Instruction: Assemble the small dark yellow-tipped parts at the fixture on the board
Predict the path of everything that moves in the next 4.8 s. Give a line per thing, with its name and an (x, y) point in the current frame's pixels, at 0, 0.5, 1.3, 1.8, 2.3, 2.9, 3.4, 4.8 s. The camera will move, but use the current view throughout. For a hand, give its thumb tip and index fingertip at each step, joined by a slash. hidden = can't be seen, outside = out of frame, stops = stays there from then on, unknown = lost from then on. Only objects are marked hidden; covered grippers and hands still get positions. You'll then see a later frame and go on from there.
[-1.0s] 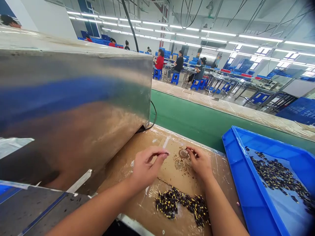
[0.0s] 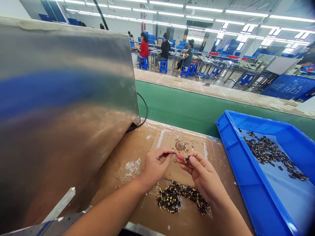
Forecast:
small dark plastic cap: (174, 153) (177, 156) (181, 160) (177, 158) (179, 160) (180, 160) (181, 161) (183, 165)
small dark yellow-tipped part: (187, 159) (185, 167) (188, 164) (182, 164) (181, 164) (182, 164) (182, 163) (186, 166)
left hand: (172, 155)/(175, 152) (179, 160)/(179, 157) (182, 165)/(182, 163) (178, 159)/(175, 159) (179, 162)/(177, 160) (181, 164)/(181, 163) (177, 166)/(182, 163) (178, 172)/(185, 166)
right hand: (191, 157)/(188, 157) (190, 166)/(186, 165) (190, 166)/(188, 162) (184, 171)/(185, 165) (183, 170)/(182, 164) (186, 169)/(182, 165) (186, 171)/(184, 164) (189, 172)/(189, 167)

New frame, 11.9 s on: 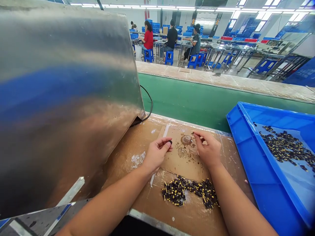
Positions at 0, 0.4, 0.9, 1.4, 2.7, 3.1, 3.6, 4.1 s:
small dark plastic cap: (170, 142) (171, 142) (174, 145) (183, 152) (180, 153) (180, 154) (182, 156) (183, 157)
small dark yellow-tipped part: (192, 134) (195, 131) (192, 151) (197, 155) (188, 160) (184, 159) stops
left hand: (173, 143)/(172, 139) (173, 143)/(172, 141) (175, 147)/(175, 144) (182, 156)/(184, 154) (180, 153)/(178, 153) (180, 155)/(178, 156) (181, 156)/(179, 156) (182, 161)/(184, 158)
right hand: (196, 136)/(194, 134) (198, 134)/(197, 132) (194, 148)/(194, 145) (199, 154)/(198, 152) (189, 166)/(189, 161) (186, 168)/(187, 161) stops

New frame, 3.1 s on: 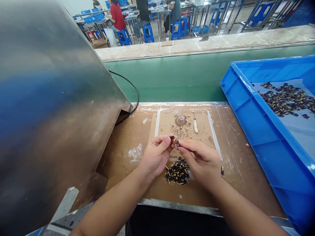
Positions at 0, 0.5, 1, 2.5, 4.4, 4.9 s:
small dark plastic cap: (172, 138) (173, 140) (176, 140) (176, 144) hidden hidden
left hand: (171, 138)/(170, 140) (173, 140)/(171, 140) (176, 144)/(177, 141) (173, 149)/(176, 146) unknown
right hand: (181, 150)/(178, 143) (181, 150)/(177, 143) (182, 149)/(176, 144) (183, 153)/(179, 153) unknown

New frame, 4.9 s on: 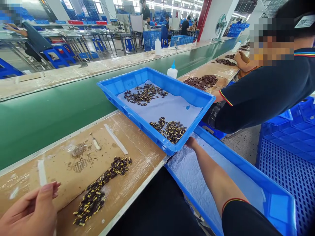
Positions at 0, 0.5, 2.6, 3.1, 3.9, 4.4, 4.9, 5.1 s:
small dark plastic cap: hidden hidden hidden hidden (0, 187) (24, 182) (30, 183) (32, 182)
small dark yellow-tipped part: hidden hidden hidden (65, 148) (59, 139) (56, 150) (59, 166) (67, 166)

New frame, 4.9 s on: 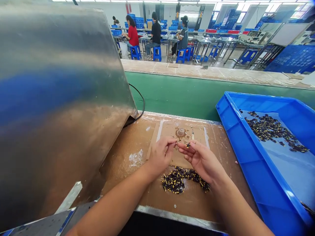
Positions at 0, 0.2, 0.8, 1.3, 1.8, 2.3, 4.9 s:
small dark plastic cap: (176, 142) (177, 143) (181, 145) (180, 144) (180, 145) (182, 147) hidden
small dark yellow-tipped part: (188, 145) (191, 148) (191, 150) (186, 150) (183, 149) (184, 149) hidden
left hand: (175, 143)/(178, 141) (177, 149)/(186, 146) (181, 145)/(180, 147) (180, 145)/(180, 144) (180, 146)/(180, 147) (183, 148)/(181, 146) unknown
right hand: (190, 142)/(189, 144) (193, 146)/(191, 147) (194, 150)/(194, 149) (188, 158)/(189, 151) (186, 156)/(185, 150) (187, 156)/(185, 151) (275, 228)/(276, 230)

